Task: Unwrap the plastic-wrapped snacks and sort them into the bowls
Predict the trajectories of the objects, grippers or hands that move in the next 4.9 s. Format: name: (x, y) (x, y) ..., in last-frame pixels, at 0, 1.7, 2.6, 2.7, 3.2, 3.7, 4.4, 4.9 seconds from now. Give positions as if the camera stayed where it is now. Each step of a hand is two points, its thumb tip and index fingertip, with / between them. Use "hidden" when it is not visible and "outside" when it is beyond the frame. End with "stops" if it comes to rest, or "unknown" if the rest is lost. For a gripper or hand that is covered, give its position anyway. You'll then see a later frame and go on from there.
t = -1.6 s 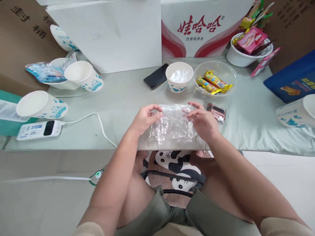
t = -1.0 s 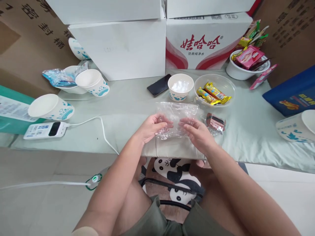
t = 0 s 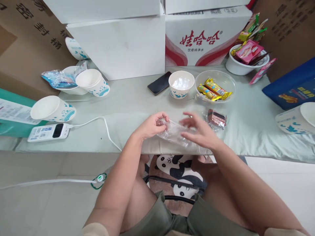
clear plastic wrap sheet: (217, 120) (217, 120) (191, 119) (183, 122) (172, 118) (175, 117) (177, 121) (177, 121)
brown and green snack packets: (217, 119) (217, 119) (191, 118) (183, 120) (171, 119) (175, 115) (176, 119) (176, 120)
white-handled craft knife: hidden (194, 123) (200, 120) (201, 120) (204, 118) (199, 121) (186, 123) (196, 134)
left hand: (167, 127)/(166, 121) (158, 112)/(158, 111) (187, 123)/(185, 115) (186, 121)/(181, 113) (175, 122)/(169, 105) (177, 115)/(169, 100) (176, 120)/(174, 110) (175, 119)/(173, 111)

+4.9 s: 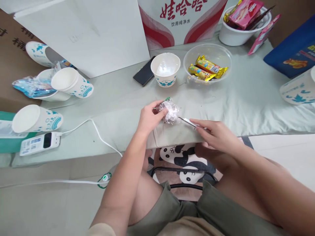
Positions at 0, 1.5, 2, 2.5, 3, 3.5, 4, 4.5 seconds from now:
clear plastic wrap sheet: (170, 111) (170, 119) (173, 118) (178, 112) (163, 114) (160, 120) (159, 123) (157, 121)
brown and green snack packets: (168, 111) (180, 118) (180, 118) (180, 118) (176, 119) (172, 123) (169, 126) (175, 119)
white-handled craft knife: (190, 123) (210, 109) (212, 109) stops
left hand: (166, 110)/(164, 101) (151, 107)/(148, 100) (153, 106)/(153, 108) (150, 101)/(151, 105) (138, 99)/(140, 104) (138, 99)/(140, 104) (139, 98)/(140, 107) (136, 98)/(135, 107)
right hand: (198, 127)/(189, 122) (206, 115)/(203, 107) (199, 110)/(198, 111) (210, 92)/(209, 90) (184, 121)/(180, 118) (186, 132)/(189, 135) (176, 132)/(160, 120) (174, 126)/(170, 113)

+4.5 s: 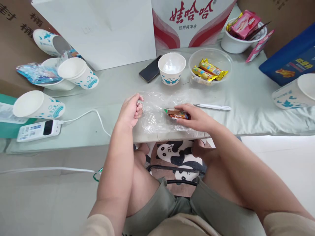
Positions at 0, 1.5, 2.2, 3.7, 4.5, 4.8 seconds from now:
clear plastic wrap sheet: (160, 115) (169, 117) (153, 114) (162, 113) (177, 109) (178, 108)
brown and green snack packets: (177, 114) (223, 57) (208, 63) stops
left hand: (143, 91)/(141, 100) (158, 101)/(150, 104) (131, 109)/(132, 115) (141, 107)/(136, 99) (153, 106)/(150, 108) (157, 126)/(165, 112)
right hand: (177, 120)/(173, 109) (220, 66)/(221, 57) (178, 115)/(185, 93) (194, 132)/(193, 134) (203, 103)/(207, 103) (202, 101)/(207, 102)

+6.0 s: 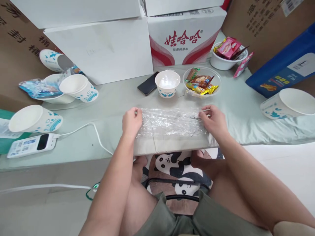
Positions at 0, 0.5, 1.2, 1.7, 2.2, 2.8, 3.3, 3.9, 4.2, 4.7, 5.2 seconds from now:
clear plastic wrap sheet: (170, 123) (165, 122) (185, 128) (174, 136) (180, 138) (172, 130) (176, 125) (171, 114) (170, 118) (173, 118) (177, 122)
left hand: (140, 110)/(142, 114) (136, 116)/(138, 112) (179, 129)/(180, 113) (170, 124)/(170, 117) (158, 122)/(162, 114) (162, 122)/(159, 105) (167, 120)/(158, 105) (165, 119)/(164, 112) (158, 120)/(161, 116) (166, 117)/(161, 117) (170, 125)/(169, 110)
right hand: (203, 111)/(204, 111) (170, 138)/(166, 127) (191, 116)/(191, 117) (178, 123)/(181, 121) (185, 121)/(183, 124) (190, 121)/(186, 111) (183, 118)/(188, 107) (182, 124)/(181, 109) (182, 123)/(179, 118) (181, 120)/(186, 120) (185, 123)/(188, 124)

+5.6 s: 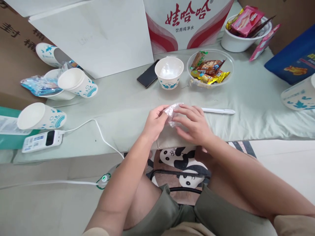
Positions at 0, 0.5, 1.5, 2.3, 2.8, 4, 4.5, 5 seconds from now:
clear plastic wrap sheet: (172, 113) (176, 121) hidden hidden hidden hidden hidden hidden
white paper bowl with blue pattern: (75, 82) (75, 82) (75, 82) (82, 86) (67, 61) (90, 85) stops
plastic-wrapped white snack: hidden hidden (57, 80) (57, 80) (57, 80) (57, 80) (56, 92) (57, 77)
left hand: (171, 111)/(175, 108) (174, 115)/(177, 113) (140, 108)/(141, 107) (78, 111)/(85, 113) (73, 112)/(77, 115) (57, 115)/(67, 120) (34, 116)/(49, 117) (49, 124)/(46, 124)
right hand: (177, 126)/(172, 122) (178, 121)/(178, 112) (161, 76)/(163, 80) (84, 90)/(90, 91) (68, 68)/(79, 70) (98, 90)/(95, 96) (53, 95)/(43, 90) (52, 83)/(41, 73)

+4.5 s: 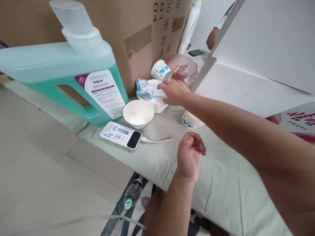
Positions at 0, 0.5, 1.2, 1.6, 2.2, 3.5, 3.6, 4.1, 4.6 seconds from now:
plastic-wrapped blue snack: (144, 88) (144, 88) (148, 94) (225, 144) (270, 191) (245, 164) stops
plastic-wrapped white snack: (158, 92) (167, 83) (150, 82) (241, 139) (268, 183) (303, 226) (295, 221) (281, 206) (293, 215)
left hand: (194, 136)/(199, 142) (172, 136)/(176, 138) (173, 137)/(175, 139) (177, 135)/(182, 140) (267, 161)/(275, 173) outside outside (277, 191)/(290, 190) (301, 216)/(299, 213)
right hand: (165, 99)/(159, 90) (171, 90)/(170, 79) (155, 101)/(152, 76) (233, 168)/(244, 136) (281, 206)/(279, 181) outside/(304, 213) outside/(294, 204) outside/(299, 226) outside

